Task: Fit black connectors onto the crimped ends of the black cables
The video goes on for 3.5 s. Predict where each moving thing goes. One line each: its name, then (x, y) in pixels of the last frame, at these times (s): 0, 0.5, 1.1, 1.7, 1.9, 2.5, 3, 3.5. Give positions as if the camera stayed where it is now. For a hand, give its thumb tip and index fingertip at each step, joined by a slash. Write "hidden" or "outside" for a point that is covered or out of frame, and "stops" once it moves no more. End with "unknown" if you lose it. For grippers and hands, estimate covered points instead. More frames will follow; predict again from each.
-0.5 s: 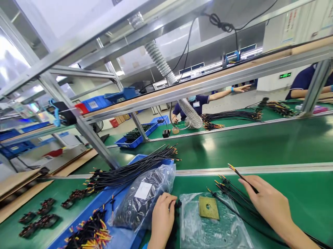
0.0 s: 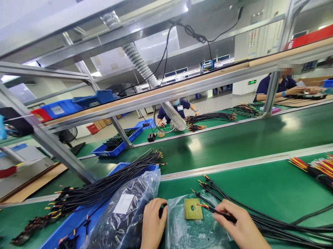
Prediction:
black cables with crimped ends: (225, 216) (218, 230) (217, 236) (221, 234) (221, 233) (223, 228) (223, 220) (225, 207)
small black connector: (162, 209) (192, 220) (198, 222) hidden hidden hidden hidden hidden
small black connector: hidden hidden hidden (205, 231) (207, 230) (209, 228) (211, 217) (213, 205)
left hand: (166, 206)/(169, 205) (193, 220)/(189, 213) (196, 221)/(198, 222) (209, 234)/(207, 230) (210, 233)/(207, 229) (211, 233)/(209, 225) (199, 225)/(200, 217) unknown
right hand: (214, 213)/(217, 219) (222, 229)/(216, 230) (220, 232)/(212, 231) (210, 231)/(213, 248) (208, 229)/(210, 248) (209, 229)/(214, 241) (211, 219)/(212, 228) (217, 201)/(216, 212)

